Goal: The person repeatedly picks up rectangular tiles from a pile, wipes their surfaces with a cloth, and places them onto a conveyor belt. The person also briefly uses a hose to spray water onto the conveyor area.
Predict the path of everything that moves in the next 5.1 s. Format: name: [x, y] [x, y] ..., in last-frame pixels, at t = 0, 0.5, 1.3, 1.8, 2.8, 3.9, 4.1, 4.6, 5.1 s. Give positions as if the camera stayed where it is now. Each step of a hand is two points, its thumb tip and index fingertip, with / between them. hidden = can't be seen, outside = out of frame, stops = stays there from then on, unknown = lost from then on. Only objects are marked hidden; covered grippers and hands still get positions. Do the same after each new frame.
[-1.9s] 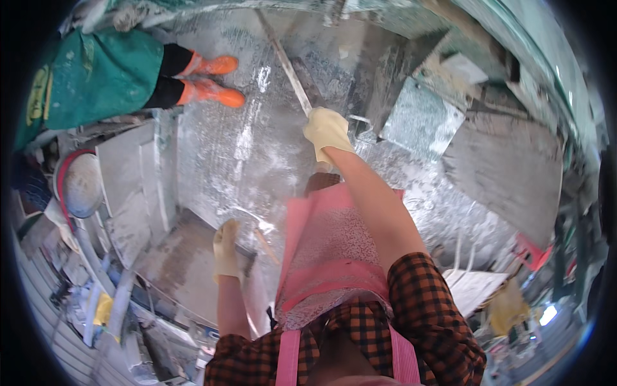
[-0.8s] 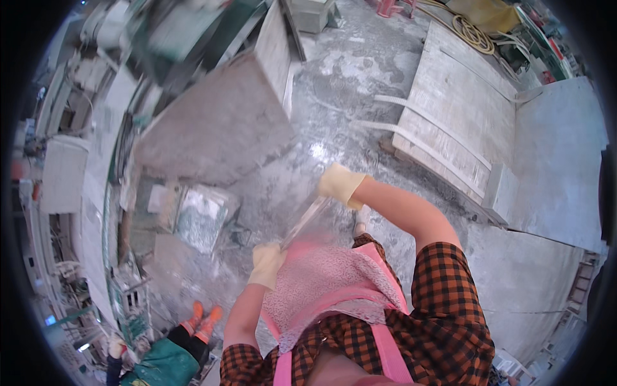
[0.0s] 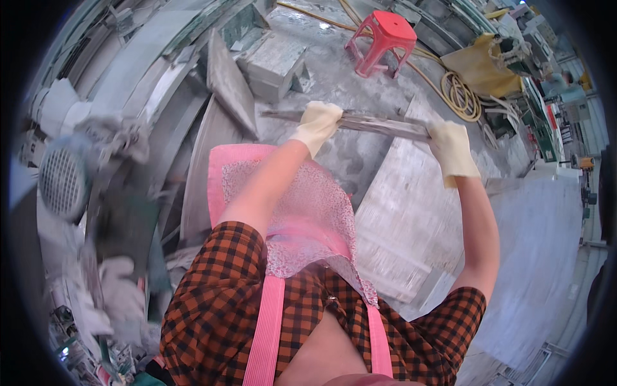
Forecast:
dark reddish-brown board: [355, 123] [383, 62] [314, 30] [303, 25] [290, 22] stops
left hand: [335, 119]/[335, 118] [374, 50]/[373, 51] [307, 24]/[307, 26] [299, 18]/[296, 24] [317, 58]/[313, 62] [365, 128]/[368, 127] [367, 125]/[369, 125] [380, 118]/[384, 119] [361, 117]/[366, 116]
right hand: [431, 135]/[432, 133] [427, 86]/[430, 86] [352, 27]/[354, 27] [341, 15]/[334, 12] [345, 23]/[344, 26] [345, 17]/[346, 20] [321, 11]/[321, 13] [316, 8]/[320, 11] [321, 8]/[323, 12]

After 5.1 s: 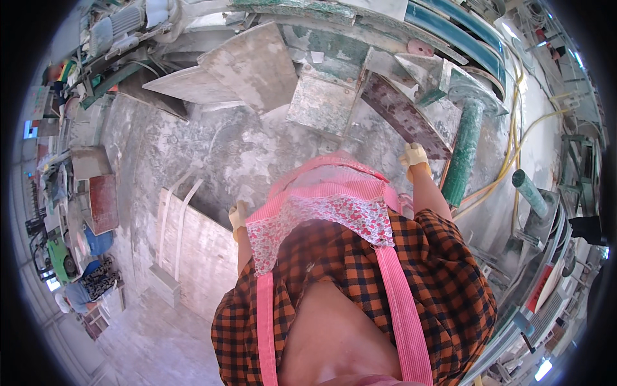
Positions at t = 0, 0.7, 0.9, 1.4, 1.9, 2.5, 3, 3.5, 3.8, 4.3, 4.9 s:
left hand: [240, 200]/[246, 205] [239, 205]/[243, 207] [242, 201]/[244, 201] [243, 238]/[248, 239] [235, 230]/[239, 230] [239, 232]/[244, 232] [238, 227]/[242, 227] [238, 232]/[242, 232] stops
right hand: [405, 142]/[404, 147] [403, 143]/[408, 144] [407, 135]/[408, 140] [390, 136]/[393, 141] [392, 144]/[396, 150] [408, 144]/[408, 142] [412, 133]/[411, 145] [404, 139]/[405, 149] [399, 149]/[402, 153] stops

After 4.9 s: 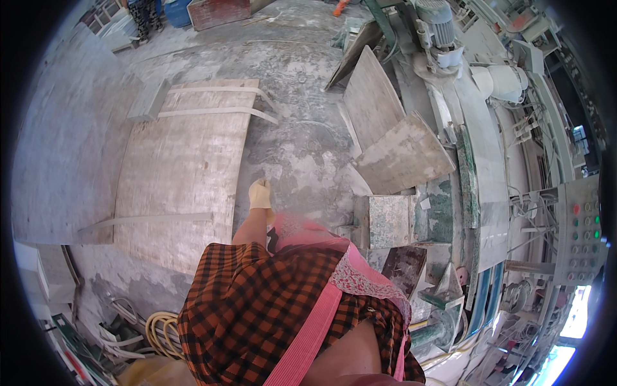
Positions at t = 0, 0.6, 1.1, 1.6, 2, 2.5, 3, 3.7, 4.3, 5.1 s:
left hand: [267, 181]/[266, 184] [269, 182]/[268, 185] [268, 182]/[268, 185] [269, 181]/[269, 184] [267, 182]/[266, 185] [266, 180]/[267, 182] [281, 180]/[278, 181] [288, 180]/[286, 181] [282, 174]/[280, 174] [275, 177]/[273, 179]
right hand: [390, 285]/[388, 286] [392, 285]/[391, 287] [391, 285]/[389, 287] [393, 285]/[390, 287] [390, 285]/[387, 286] [384, 282]/[382, 285] [381, 294]/[377, 296] [388, 287]/[384, 289] [385, 285]/[381, 289] [390, 284]/[386, 284]

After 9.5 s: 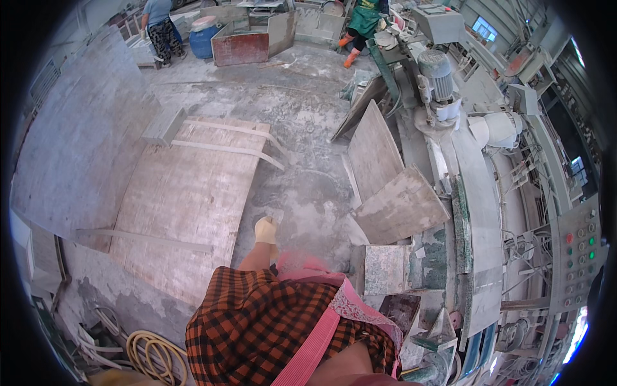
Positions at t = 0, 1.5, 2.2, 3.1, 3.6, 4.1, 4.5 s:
light grey rectangular tile: hidden hidden [497, 320] [487, 323] [502, 318] [502, 328] [507, 328]
right hand: [379, 321]/[375, 326] [383, 348]/[375, 347] [416, 382]/[407, 376] [478, 325]/[476, 330] [484, 319]/[488, 318] [483, 327]/[489, 326] [484, 330]/[489, 328]

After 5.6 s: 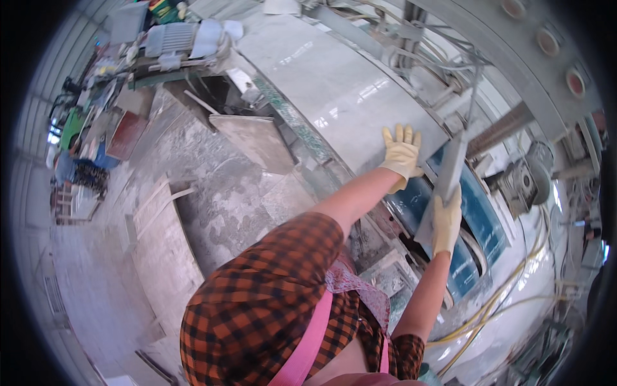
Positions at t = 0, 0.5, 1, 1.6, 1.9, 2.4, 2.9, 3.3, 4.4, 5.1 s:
light grey rectangular tile: [444, 193] [446, 191] [452, 194] [455, 196] [456, 198] [458, 193] [457, 199] [458, 202] [453, 200] [426, 204]
light grey rectangular tile: [441, 190] [443, 187] [444, 191] [444, 192] [447, 192] [448, 196] [445, 195] [446, 196] [448, 200] [424, 203]
light grey rectangular tile: [403, 147] [419, 135] [439, 189] [438, 190] [441, 189] [443, 195] [440, 194] [442, 193] [445, 199] [422, 204]
light grey rectangular tile: [368, 116] [368, 116] [368, 116] [391, 127] [439, 184] [452, 188] [453, 197] [456, 202] [444, 198] [416, 215]
light grey rectangular tile: [335, 89] [335, 89] [335, 89] [335, 89] [335, 89] [372, 107] [383, 114] [456, 202] [441, 197] [412, 220]
left hand: [420, 171]/[418, 133] [417, 150]/[421, 139] [427, 161]/[428, 150] [396, 129]/[397, 122] [433, 155]/[429, 158] [379, 118]/[372, 94] [384, 103]/[383, 103] [449, 168]/[445, 176] [405, 209]/[405, 210] [386, 179]/[400, 144]
right hand: [439, 195]/[459, 183] [441, 195]/[459, 185] [437, 192]/[461, 187] [441, 192]/[460, 188] [445, 191]/[462, 189] [441, 195]/[463, 194] [444, 194]/[465, 193] [441, 194]/[467, 194] [442, 183]/[460, 181] [439, 248]/[483, 235]

